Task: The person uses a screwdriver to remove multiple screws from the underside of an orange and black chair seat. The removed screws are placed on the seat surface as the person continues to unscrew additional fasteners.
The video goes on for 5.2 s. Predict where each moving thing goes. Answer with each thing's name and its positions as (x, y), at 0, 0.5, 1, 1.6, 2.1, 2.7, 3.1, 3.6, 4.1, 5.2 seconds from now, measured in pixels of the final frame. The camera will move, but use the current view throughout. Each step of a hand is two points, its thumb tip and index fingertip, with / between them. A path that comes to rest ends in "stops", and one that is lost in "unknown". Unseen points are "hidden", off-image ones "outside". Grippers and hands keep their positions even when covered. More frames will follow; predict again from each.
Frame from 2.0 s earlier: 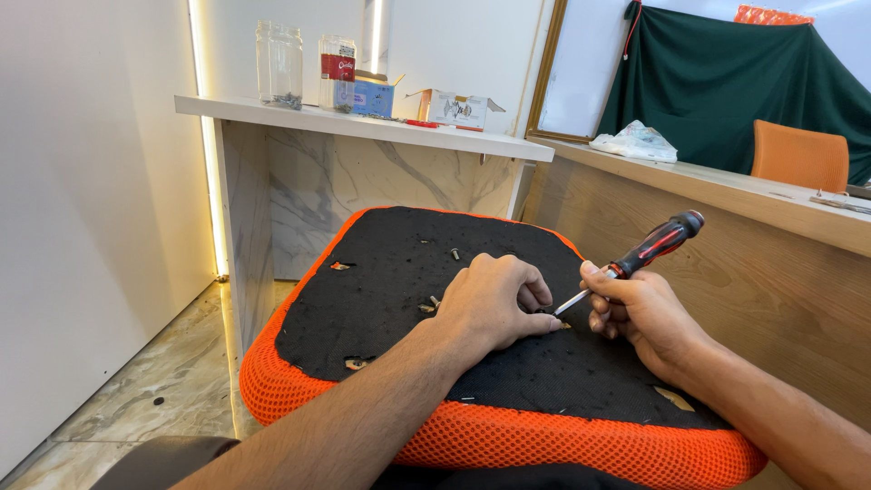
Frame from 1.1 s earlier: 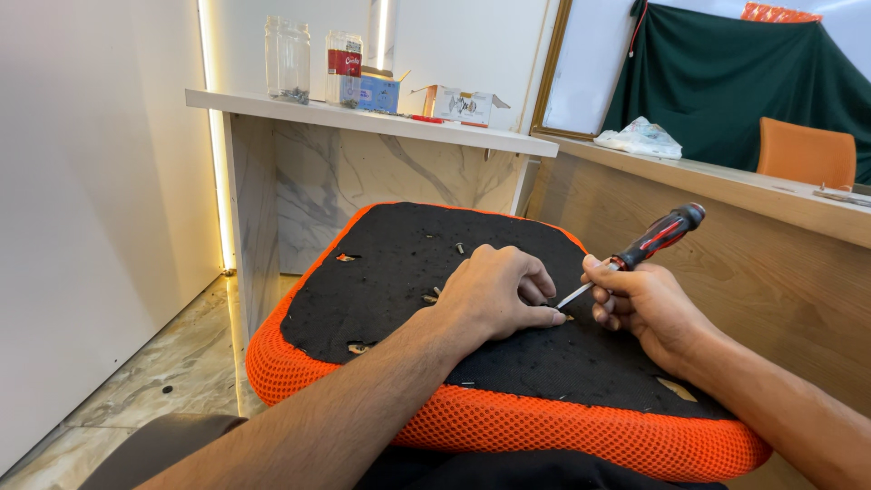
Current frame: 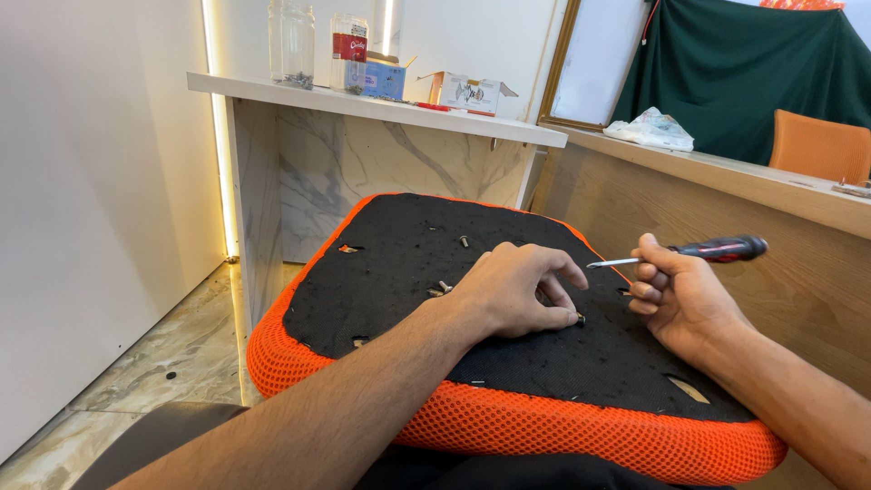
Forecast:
red and black screwdriver: (690, 253) (716, 257) (715, 246) (736, 242) (725, 231) (717, 235) (715, 237) (712, 238) (695, 222) (680, 221)
small dark screw: (581, 320) hidden hidden (618, 329) (588, 323) (571, 322) (573, 315) (575, 308) (577, 300) (570, 301)
left hand: (571, 321)/(579, 288) (589, 325)/(591, 319) (630, 272)/(620, 265) (631, 316)/(625, 311) (601, 305)/(598, 310) (575, 307)/(580, 312) (558, 293)/(566, 296) (574, 299)/(573, 296) (575, 313)/(578, 301) (574, 314)/(577, 300)
right hand: (647, 235)/(640, 254) (669, 243)/(664, 259) (665, 238)/(659, 254) (698, 223)/(691, 247) (685, 218)/(678, 241) (671, 224)/(663, 244) (671, 228)/(663, 248) (668, 229)/(661, 249) (649, 227)/(639, 266) (631, 229)/(618, 262)

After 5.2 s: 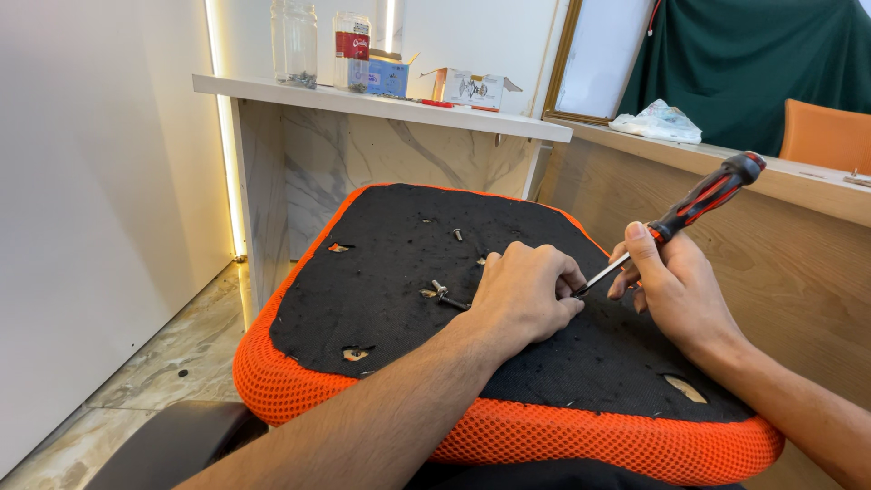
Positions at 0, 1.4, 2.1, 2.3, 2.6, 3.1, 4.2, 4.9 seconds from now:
red and black screwdriver: (683, 215) (623, 206) (638, 213) (636, 214) (649, 227) (661, 229) (652, 222) (651, 226)
small dark screw: (573, 297) hidden hidden (588, 317) stops
left hand: (577, 310)/(580, 296) (584, 312)/(571, 305) (571, 314)/(573, 294) (556, 293)/(573, 264) (481, 240)/(473, 213) (435, 268)/(388, 238) (517, 284)/(476, 265) (531, 320)/(532, 300)
right hand: (634, 223)/(621, 257) (637, 218)/(597, 211) (644, 216)/(605, 206) (622, 224)/(615, 231) (657, 211)/(606, 216) (642, 219)/(616, 237) (635, 222)/(620, 244) (671, 221)/(617, 231)

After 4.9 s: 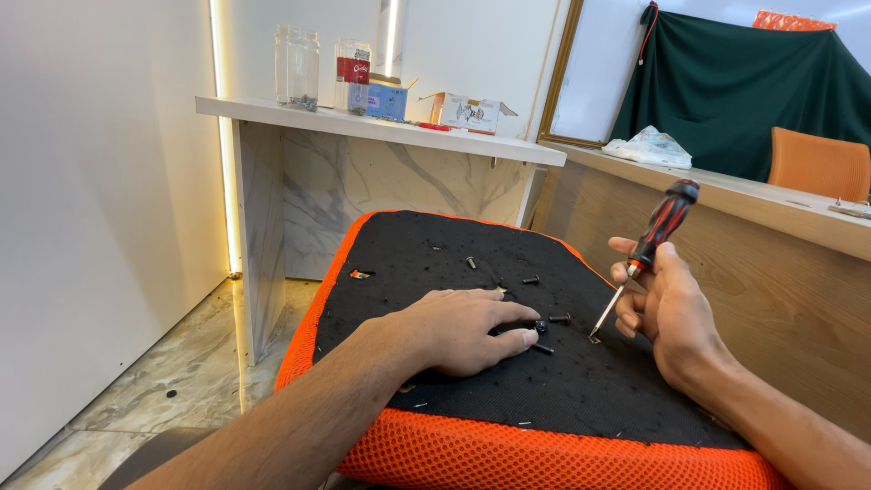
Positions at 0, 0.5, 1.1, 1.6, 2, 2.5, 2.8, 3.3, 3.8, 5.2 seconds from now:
red and black screwdriver: (648, 249) (641, 246) (633, 230) (625, 235) (626, 236) (623, 238) (622, 237) (639, 239) (634, 240) (656, 234)
left hand: (531, 339)/(531, 319) (521, 334)/(522, 303) (595, 338)/(565, 315) (553, 321)/(563, 321) (588, 343)/(573, 337) (589, 345)/(574, 339) (588, 347)/(573, 341) (587, 351)/(577, 342) (588, 350)/(576, 342) (600, 350)/(580, 335)
right hand: (667, 245)/(616, 253) (654, 240)/(607, 251) (645, 237)/(614, 240) (647, 228)/(603, 235) (659, 223)/(598, 230) (653, 224)/(594, 230) (622, 233)/(605, 242) (630, 234)/(610, 241) (642, 229)/(613, 241) (635, 209)/(628, 236)

